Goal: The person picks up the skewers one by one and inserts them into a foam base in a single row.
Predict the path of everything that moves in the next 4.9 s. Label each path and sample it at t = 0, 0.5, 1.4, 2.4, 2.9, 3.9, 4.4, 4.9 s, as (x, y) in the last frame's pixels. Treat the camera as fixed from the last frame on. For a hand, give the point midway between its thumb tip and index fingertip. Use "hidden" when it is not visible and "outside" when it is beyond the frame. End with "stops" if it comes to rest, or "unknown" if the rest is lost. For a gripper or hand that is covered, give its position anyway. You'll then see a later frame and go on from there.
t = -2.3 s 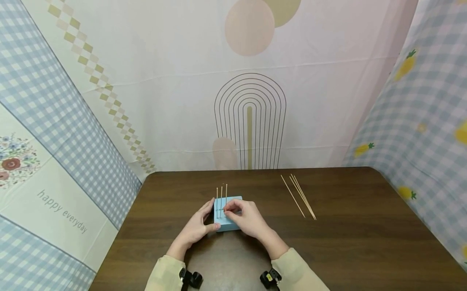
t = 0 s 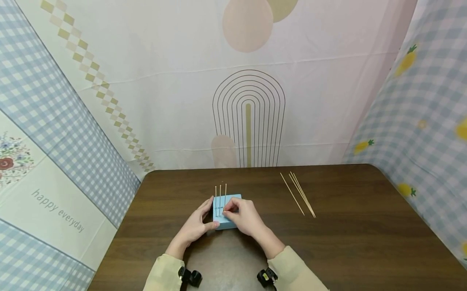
right hand: (225, 212) (225, 212) (223, 211) (254, 201) (299, 192) (311, 198) (314, 199) (316, 200)

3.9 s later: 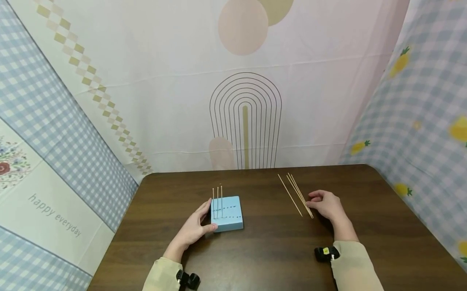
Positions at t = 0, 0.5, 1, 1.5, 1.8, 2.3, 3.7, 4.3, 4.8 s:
thin bamboo skewer: (302, 196) (305, 196) (309, 197) (311, 198) (316, 194) (309, 183) (235, 192) (229, 197) (230, 196)
right hand: (309, 199) (312, 200) (314, 201) (315, 201) (317, 198) (307, 191) (230, 205) (227, 208) (228, 208)

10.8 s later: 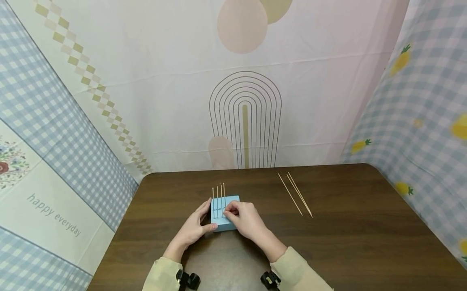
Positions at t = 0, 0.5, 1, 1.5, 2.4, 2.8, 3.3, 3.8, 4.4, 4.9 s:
right hand: (226, 213) (226, 213) (226, 214) (235, 211) (305, 192) (306, 198) (307, 200) (309, 199) (315, 199) (315, 199)

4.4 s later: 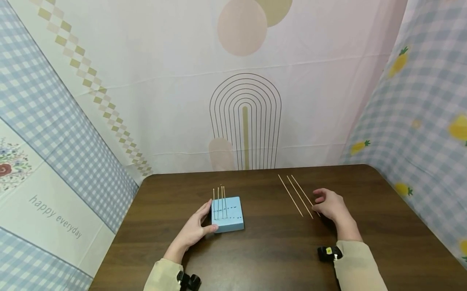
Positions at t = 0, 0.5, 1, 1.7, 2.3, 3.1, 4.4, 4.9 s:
thin bamboo skewer: (306, 196) (308, 196) (314, 196) (304, 178) (293, 177) (262, 184) (235, 193) (231, 198)
right hand: (315, 200) (316, 200) (317, 200) (303, 187) (290, 188) (256, 196) (233, 204) (231, 208)

